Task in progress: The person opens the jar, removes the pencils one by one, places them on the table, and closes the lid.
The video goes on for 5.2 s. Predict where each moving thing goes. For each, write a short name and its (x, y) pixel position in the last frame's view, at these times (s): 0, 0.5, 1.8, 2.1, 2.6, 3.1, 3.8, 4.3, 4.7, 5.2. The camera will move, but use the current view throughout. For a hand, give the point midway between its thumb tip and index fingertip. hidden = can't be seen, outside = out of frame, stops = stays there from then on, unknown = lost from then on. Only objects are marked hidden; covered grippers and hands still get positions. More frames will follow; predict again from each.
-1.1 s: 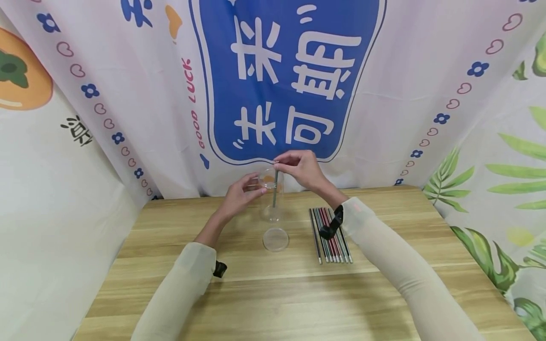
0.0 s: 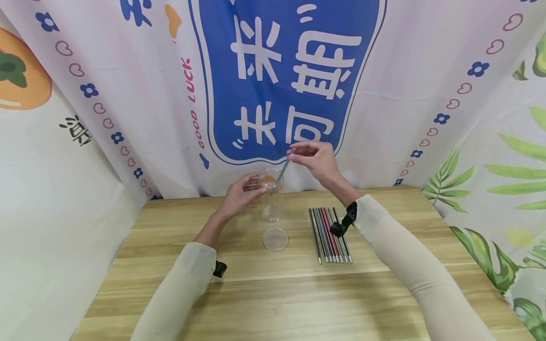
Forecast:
teal pencil: (282, 170) (290, 161) (332, 179) (339, 191) (349, 207) (351, 221) (351, 230) (350, 234) stops
right hand: (282, 153) (299, 139) (335, 148) (335, 160) (337, 178) (340, 192) (335, 203) (333, 208) stops

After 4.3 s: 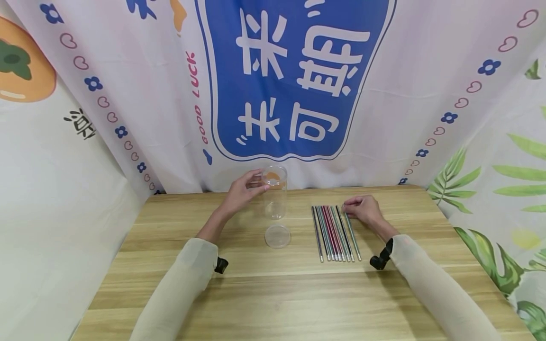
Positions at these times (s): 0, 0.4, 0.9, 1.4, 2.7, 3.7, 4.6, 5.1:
clear round plastic lid: (277, 236) (277, 236) (277, 236) (277, 236) (277, 236) (277, 237) (281, 231) (296, 209)
right hand: (336, 206) (335, 207) (335, 208) (335, 207) (298, 216) (271, 236) (275, 230) (292, 210)

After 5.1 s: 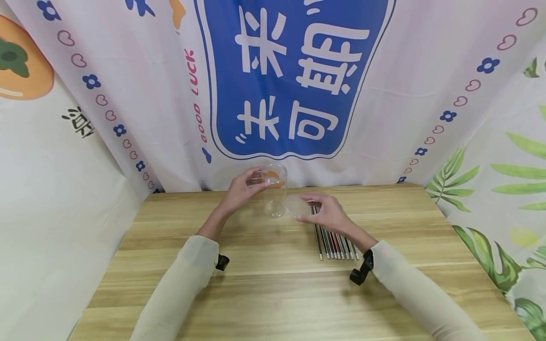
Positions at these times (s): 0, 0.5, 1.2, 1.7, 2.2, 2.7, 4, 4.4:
clear round plastic lid: (295, 207) (301, 185) (291, 170) (281, 168) (276, 170) stops
right hand: (291, 208) (296, 186) (285, 172) (275, 169) (269, 171) (267, 172) (269, 172) (273, 166)

